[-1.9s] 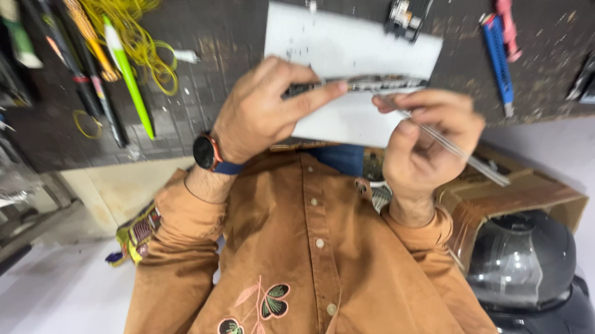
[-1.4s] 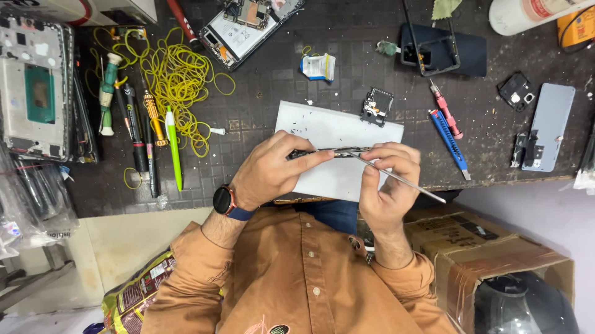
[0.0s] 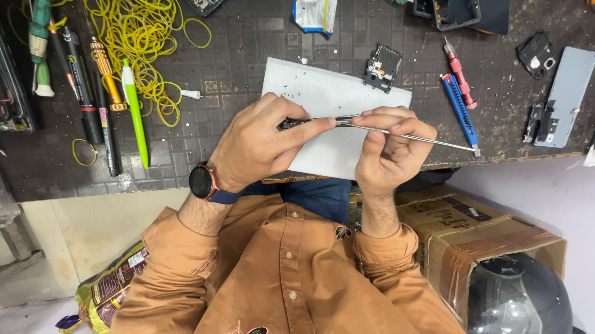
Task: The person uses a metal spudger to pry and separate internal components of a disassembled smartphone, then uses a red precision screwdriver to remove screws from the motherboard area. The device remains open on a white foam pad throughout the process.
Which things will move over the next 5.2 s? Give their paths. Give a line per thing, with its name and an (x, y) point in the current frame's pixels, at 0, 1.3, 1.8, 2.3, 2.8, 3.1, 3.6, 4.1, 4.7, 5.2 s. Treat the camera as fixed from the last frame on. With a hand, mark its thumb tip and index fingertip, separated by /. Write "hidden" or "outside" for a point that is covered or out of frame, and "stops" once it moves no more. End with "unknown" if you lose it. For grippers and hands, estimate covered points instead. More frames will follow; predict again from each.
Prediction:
long metal tweezers: (411, 137) (414, 143) (413, 145) (416, 150) stops
left hand: (304, 134)/(331, 124) (311, 136)/(336, 129) (305, 134)/(335, 125) (304, 136)/(324, 121) (306, 136)/(311, 121) (302, 141)/(321, 129) (305, 138)/(318, 129) (307, 139)/(316, 130) (308, 139)/(320, 130) (309, 141)/(314, 132)
right hand: (373, 128)/(396, 126) (366, 130)/(390, 129) (362, 132)/(382, 130) (364, 133)/(385, 135) (364, 134)/(384, 136) stops

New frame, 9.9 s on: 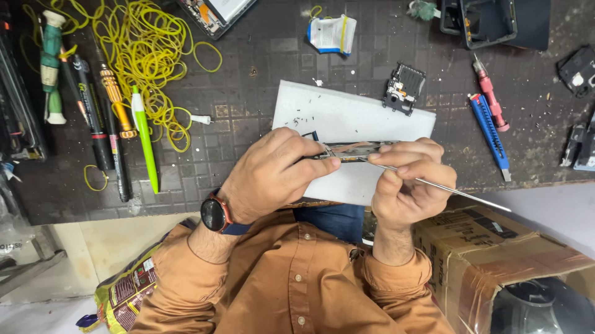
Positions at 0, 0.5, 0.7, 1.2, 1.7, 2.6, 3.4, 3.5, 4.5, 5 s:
long metal tweezers: (441, 186) (441, 186) (441, 185) (441, 185) (442, 185) (441, 183) (441, 183) (441, 184) (442, 191) (454, 215)
left hand: (316, 166)/(336, 163) (317, 169)/(336, 162) (318, 167)/(337, 161) (323, 166)/(337, 159) (326, 164)/(322, 154) (325, 164)/(334, 154) (324, 164)/(332, 154) (324, 164)/(332, 154) (325, 167)/(327, 152) (323, 182)/(324, 166)

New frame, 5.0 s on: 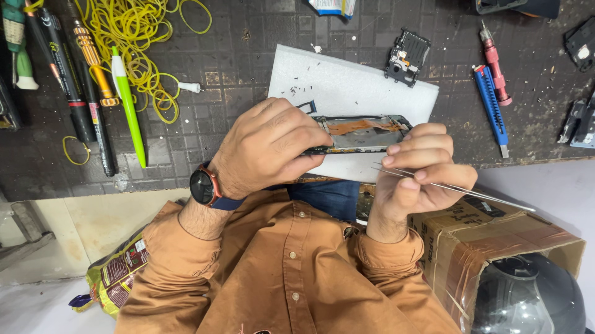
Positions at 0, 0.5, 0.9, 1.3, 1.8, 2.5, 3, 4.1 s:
long metal tweezers: (456, 188) (466, 186) (439, 181) (443, 176) (475, 153) (477, 145) (477, 144) (510, 120)
left hand: (320, 156)/(322, 139) (319, 169)/(322, 151) (321, 165)/(324, 158) (319, 159)/(322, 155) (312, 164)/(319, 160) (315, 169)/(321, 156) (315, 171)/(319, 156) (316, 168)/(316, 157)
right hand: (413, 179)/(427, 173) (426, 185)/(430, 180) (425, 172)/(420, 179) (437, 174)/(428, 177) (495, 146)/(485, 158) (493, 140)/(481, 150) (493, 139)/(481, 148) (503, 115)/(501, 107)

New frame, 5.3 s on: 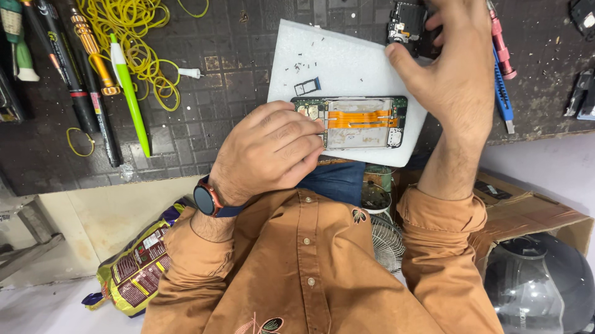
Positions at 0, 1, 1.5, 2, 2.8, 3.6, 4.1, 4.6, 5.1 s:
black motherboard cover: (407, 26) (310, 125) stops
left hand: (317, 147)/(316, 142) (295, 114)/(287, 110) (294, 110)/(287, 106) (290, 106)/(284, 102) (290, 107)/(283, 101) (284, 109)/(279, 104) (278, 109)/(268, 102) (289, 116)/(274, 102) (327, 158)/(321, 131)
right hand: (394, 53)/(425, 2) (329, 114)/(334, 102) (319, 115)/(328, 105) (308, 131)/(323, 106) (306, 145)/(315, 110) (489, 9)/outside (560, 3)/(534, 32) outside/(572, 99) (435, 202)/(445, 169)

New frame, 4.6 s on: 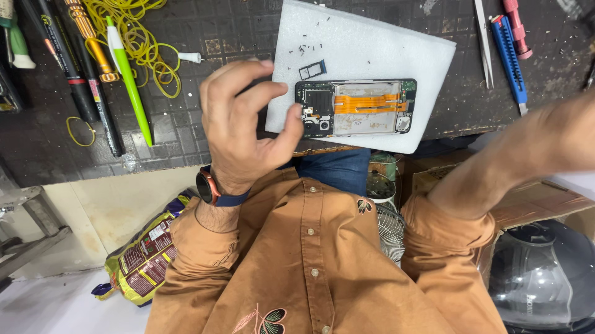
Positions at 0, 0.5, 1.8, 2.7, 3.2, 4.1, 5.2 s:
dark hollow phone frame: hidden (378, 129) (350, 117) (357, 111) stops
left hand: (293, 101)/(278, 86) (333, 145)/(328, 116) (368, 169)/(361, 117) (291, 149)/(261, 112) (294, 132)/(275, 98) (298, 126)/(291, 94) (311, 93)/(304, 78)
right hand: outside/(590, 80) (448, 187)/(458, 154) (336, 195)/(389, 115) (378, 144)/(388, 86) (370, 147)/(378, 79) (365, 145)/(373, 78) (369, 142)/(371, 80)

